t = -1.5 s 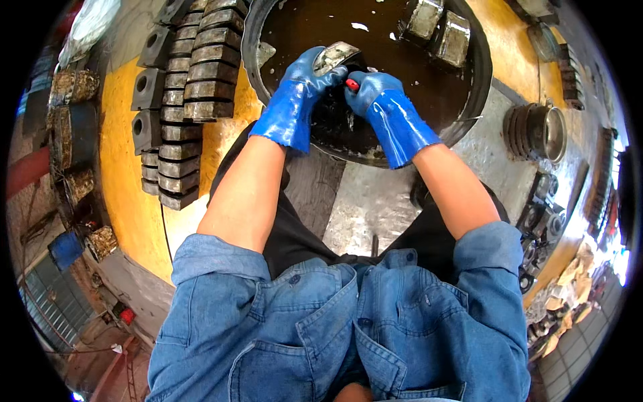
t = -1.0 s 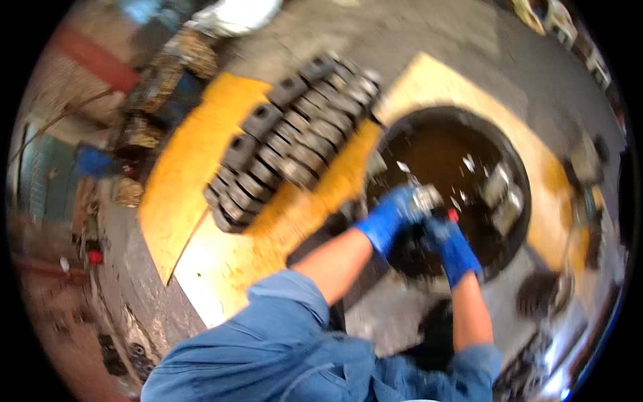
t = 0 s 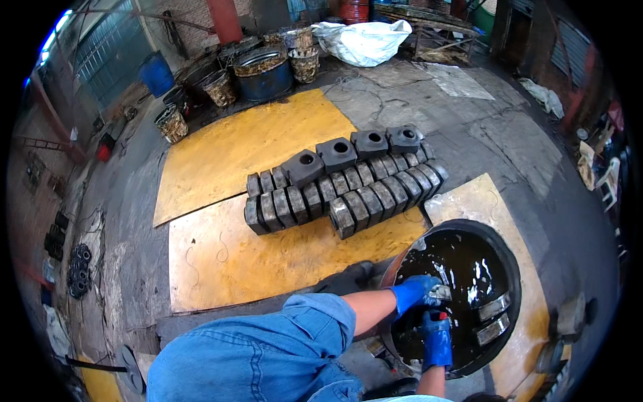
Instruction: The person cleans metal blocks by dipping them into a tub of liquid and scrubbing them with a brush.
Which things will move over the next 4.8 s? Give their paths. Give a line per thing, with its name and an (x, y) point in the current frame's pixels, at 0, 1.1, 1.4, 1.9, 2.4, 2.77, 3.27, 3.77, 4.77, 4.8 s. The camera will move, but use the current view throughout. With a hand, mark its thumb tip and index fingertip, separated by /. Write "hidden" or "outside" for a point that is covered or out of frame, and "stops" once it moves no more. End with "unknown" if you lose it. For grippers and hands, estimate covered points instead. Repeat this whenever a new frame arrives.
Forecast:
brush with red-tipped black handle: (442, 317) (440, 318) (441, 316) (447, 319) (444, 317) (429, 308) (428, 308) (426, 308) (433, 309) (431, 308)
left hand: (442, 303)/(443, 291) (438, 305)/(438, 290) (438, 303)/(438, 288) (435, 299)/(434, 286) (435, 297)/(439, 282) (434, 296)/(436, 280) (435, 299)/(436, 279) (432, 297)/(435, 280) stops
right hand: (426, 310)/(427, 310) (426, 315)/(426, 315) (436, 310)/(438, 311) (440, 312)/(438, 316) (438, 312)/(438, 314) (422, 306)/(423, 310) stops

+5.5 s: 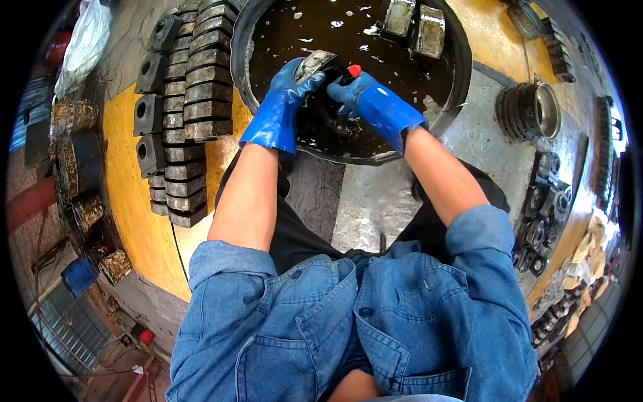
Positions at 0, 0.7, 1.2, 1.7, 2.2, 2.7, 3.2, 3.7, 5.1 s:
brush with red-tipped black handle: (346, 79) (345, 82) (329, 93) (339, 85) (340, 82) (332, 90) (343, 81) (356, 75) (341, 83)
right hand: (328, 90)/(339, 96) (331, 90)/(342, 92) (319, 104)/(325, 98) (332, 87)/(338, 82) (324, 93)/(337, 96) (322, 98)/(328, 93) (335, 81)/(342, 77) (335, 84)/(342, 95) (329, 82)/(332, 78)

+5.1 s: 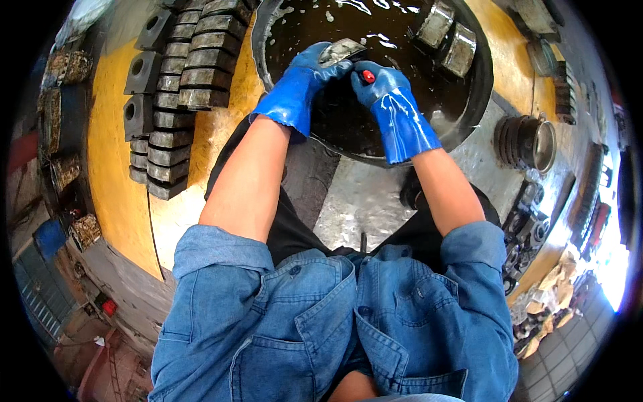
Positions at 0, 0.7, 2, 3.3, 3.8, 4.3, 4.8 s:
metal block: (342, 55) (354, 63) (378, 82) (375, 81) (378, 80) stops
brush with red-tipped black handle: (365, 78) (380, 84) (455, 100) (484, 18) (491, 49) (453, 16) (422, 94)
left hand: (347, 65)/(331, 44) (361, 77)/(343, 53) (379, 101)/(363, 66) (374, 103)/(356, 71) (377, 101)/(359, 69) (377, 102)/(360, 73) (381, 100)/(363, 67)
right hand: (353, 75)/(356, 71) (373, 87)/(381, 87) (446, 91)/(446, 90) (476, 19)/(472, 14) (486, 53)/(482, 43) (446, 19)/(443, 9) (420, 96)/(416, 85)

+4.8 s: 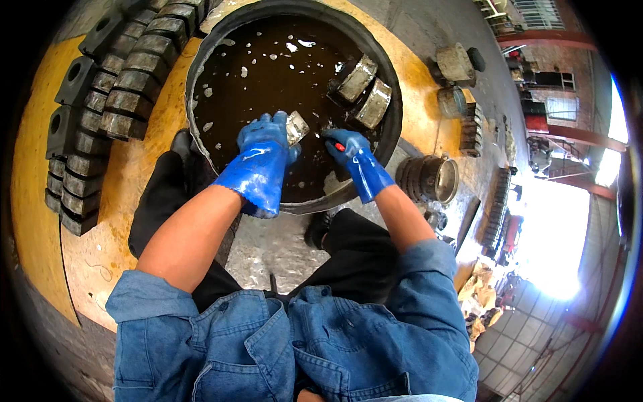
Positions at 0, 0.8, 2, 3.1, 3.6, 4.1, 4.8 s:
metal block: (294, 129) (299, 130) (295, 129) (297, 128) (298, 128) (299, 128) (280, 136)
brush with red-tipped black handle: (331, 142) (402, 55) (389, 108) (342, 147) (372, 87) (390, 81) (312, 172)
left hand: (293, 149)/(280, 115) (295, 151)/(281, 117) (296, 152)/(280, 119) (295, 150)/(279, 119) (297, 150)/(280, 120) (302, 144)/(284, 114) (285, 121)/(265, 110)
right hand: (328, 143)/(325, 133) (400, 53)/(398, 50) (394, 113)/(385, 103) (343, 148)/(338, 137) (376, 90)/(369, 81) (385, 84)/(383, 75) (302, 168)/(302, 161)

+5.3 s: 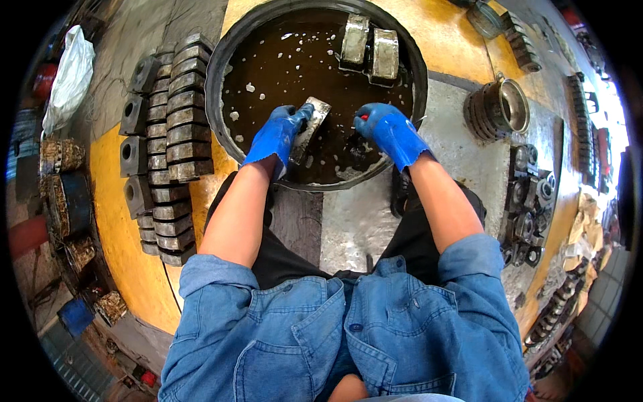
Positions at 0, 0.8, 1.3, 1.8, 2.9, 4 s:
metal block: (309, 127) (310, 128) (298, 109) (288, 110) (293, 118) (309, 124)
brush with red-tipped black handle: (361, 126) (402, 103) stops
left hand: (306, 110)/(299, 112) (309, 111)/(309, 118) (282, 87)/(284, 104) (254, 84)/(264, 81) (263, 92)/(270, 88) (296, 104)/(290, 90)
right hand: (355, 121)/(360, 116) (313, 121)/(297, 140) (286, 132)/(285, 133) (275, 158)/(282, 140) (283, 158)/(288, 140) (297, 150)/(286, 150)

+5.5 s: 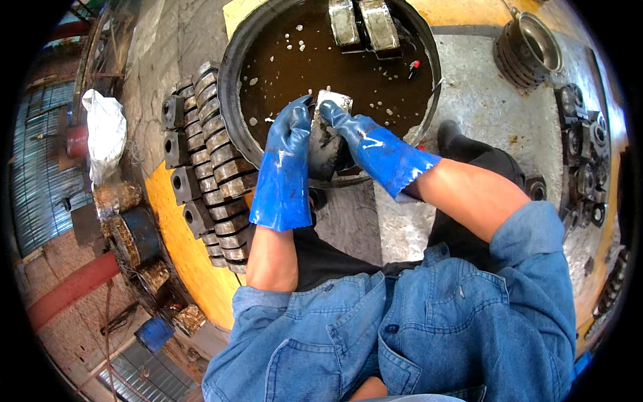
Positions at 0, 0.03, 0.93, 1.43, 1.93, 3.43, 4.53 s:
left hand: (304, 110)/(307, 99) (305, 109)/(309, 99) (291, 106)/(304, 100) (296, 103)/(318, 103) (297, 101)/(318, 100) unknown
right hand: (319, 120)/(319, 140) (320, 119)/(320, 139) (329, 97)/(321, 121) (381, 106)/(383, 103) (346, 130)/(327, 107) (345, 69)/(335, 78) (356, 83)/(346, 78)

